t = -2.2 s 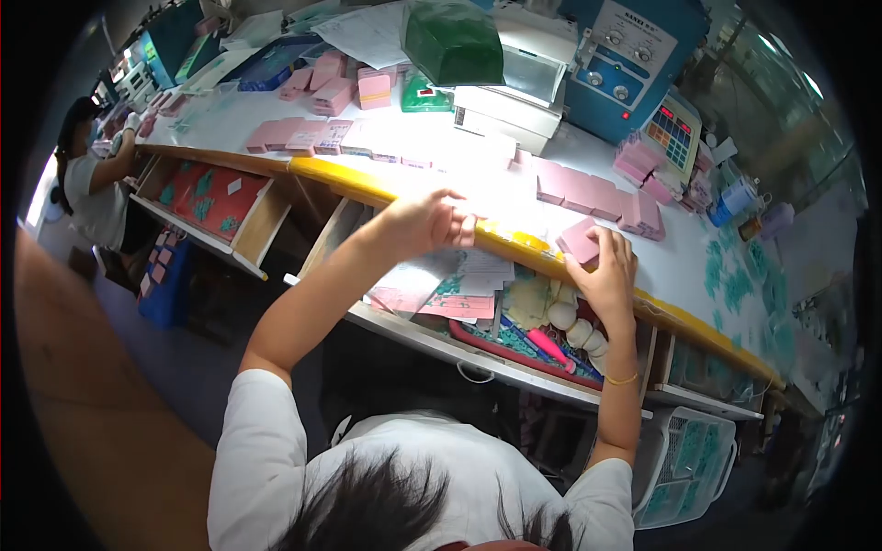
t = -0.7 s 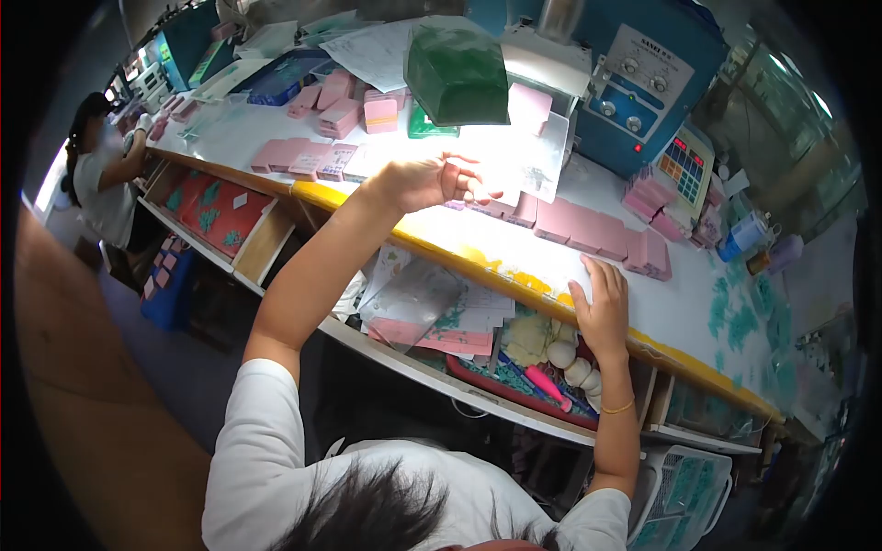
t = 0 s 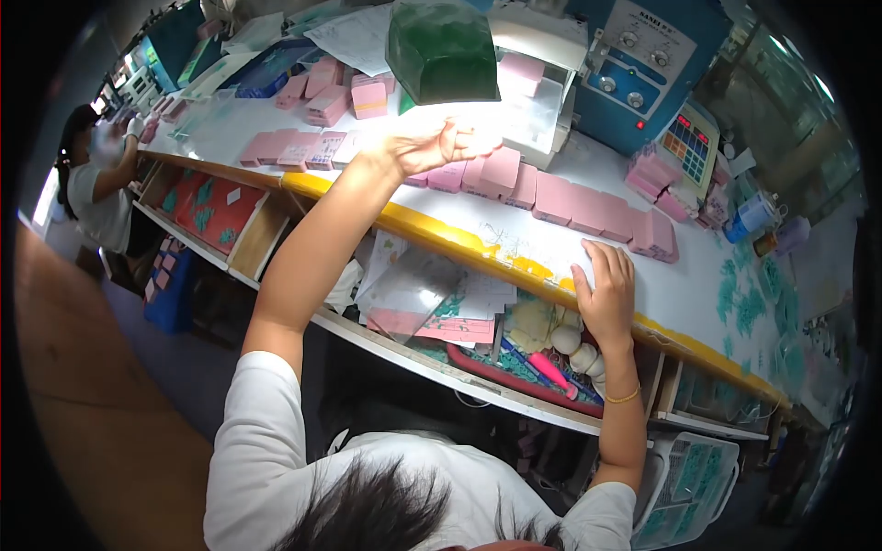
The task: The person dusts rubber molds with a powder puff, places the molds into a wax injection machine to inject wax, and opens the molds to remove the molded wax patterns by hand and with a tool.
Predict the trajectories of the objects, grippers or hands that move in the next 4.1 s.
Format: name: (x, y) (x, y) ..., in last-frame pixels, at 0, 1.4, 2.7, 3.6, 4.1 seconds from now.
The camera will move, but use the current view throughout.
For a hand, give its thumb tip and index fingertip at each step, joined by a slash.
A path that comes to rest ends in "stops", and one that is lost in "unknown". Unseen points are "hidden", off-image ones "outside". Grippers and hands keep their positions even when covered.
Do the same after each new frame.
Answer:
pink rubber mold half with handwriting: (661, 231) (661, 231) (658, 228) (558, 255) (558, 253)
pink rubber mold half with yellow center: (660, 242) (660, 242) (654, 240) (552, 267) (552, 267)
left hand: (465, 108)/(492, 110) (510, 91)/(513, 114) (321, 124)/(316, 99) (514, 299)/(537, 279) (519, 298)/(543, 274)
right hand: (577, 268)/(590, 244) (582, 266)/(590, 245) (658, 238)/(671, 227) (547, 283)/(567, 264) (557, 272)/(570, 263)

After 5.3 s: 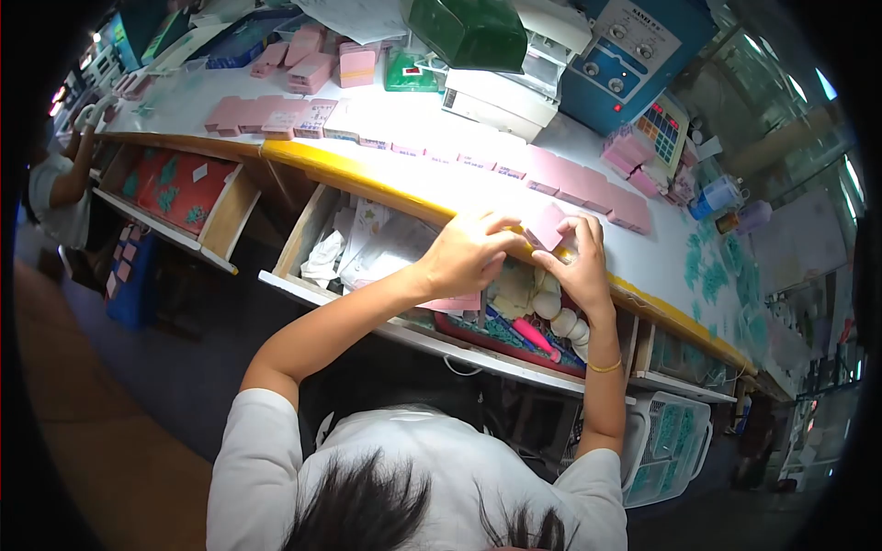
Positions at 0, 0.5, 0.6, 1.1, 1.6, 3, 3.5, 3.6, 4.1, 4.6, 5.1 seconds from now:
pink rubber mold half with handwriting: (546, 231) (546, 229) (547, 228) (543, 236) (547, 228) (477, 254) (482, 251) (483, 251) (485, 253) (488, 255) (526, 207)
pink rubber mold half with yellow center: (547, 222) (549, 219) (549, 217) (551, 218) (604, 212) (598, 233) stops
small green wax pattern: hidden hidden hidden hidden (547, 227) (482, 256) (503, 262) (509, 256) (511, 254) hidden hidden
left hand: (498, 256)/(521, 238) (508, 263)/(537, 238) (508, 262)/(539, 236) (509, 259)/(542, 236) (513, 259)/(534, 239) (481, 206)/(507, 238) (497, 233)/(509, 252) (508, 267)/(522, 249) (505, 270)/(525, 244) (494, 254)/(503, 238) (520, 218)/(517, 195)
right hand: (542, 252)/(565, 227) (547, 242)/(559, 223) (547, 240)/(562, 219) (560, 223)/(563, 222) (614, 205)/(618, 195) (499, 266)/(505, 262) (514, 273)/(515, 276) (520, 266)/(520, 269) (524, 263)/(521, 266) (677, 400)/(673, 402) (663, 355)/(668, 351)

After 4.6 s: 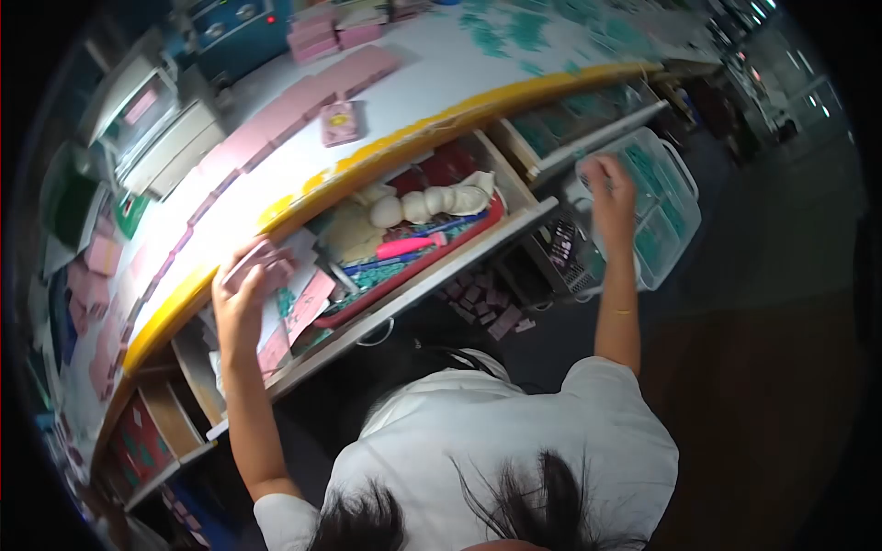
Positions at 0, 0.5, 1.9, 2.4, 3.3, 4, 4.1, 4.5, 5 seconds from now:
pink rubber mold half with handwriting: (265, 266) (260, 190) (261, 199) (262, 199) (303, 3) (306, 13) stops
pink rubber mold half with yellow center: (340, 123) (340, 123) (278, 207) (279, 206) (310, 12) (308, 24) stops
left hand: (259, 266)/(263, 239) (258, 208)/(252, 188) (274, 226)/(255, 179) (268, 228)/(247, 171) (301, 16)/(289, 3) (605, 513)/(653, 440) (627, 518)/(662, 453) (413, 289)/(422, 265) (322, 321)/(322, 310)
right hand: (590, 168)/(589, 172) (520, 146)/(521, 136) (321, 19)/(315, 11) (322, 25)/(321, 1) (403, 99)/(401, 91) (457, 83)/(456, 70) (512, 65)/(512, 51) (593, 64)/(598, 58) (596, 61)/(598, 66)

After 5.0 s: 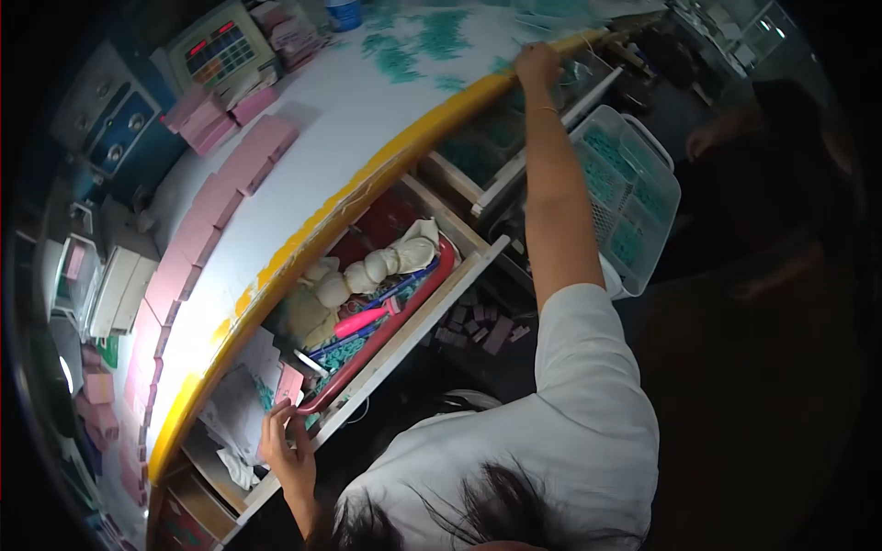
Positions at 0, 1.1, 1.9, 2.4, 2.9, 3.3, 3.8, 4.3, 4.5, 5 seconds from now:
left hand: (298, 420)/(295, 412) (303, 422)/(300, 418) (304, 419)/(301, 415) outside outside outside unknown
right hand: (528, 47)/(532, 51) (527, 46)/(530, 47) (530, 42)/(532, 42) (382, 313)/(387, 306) (383, 300)/(392, 295) (382, 300)/(394, 294) (381, 301)/(386, 292) (382, 298)/(391, 291) (381, 299)/(386, 290) (383, 290)/(390, 280)

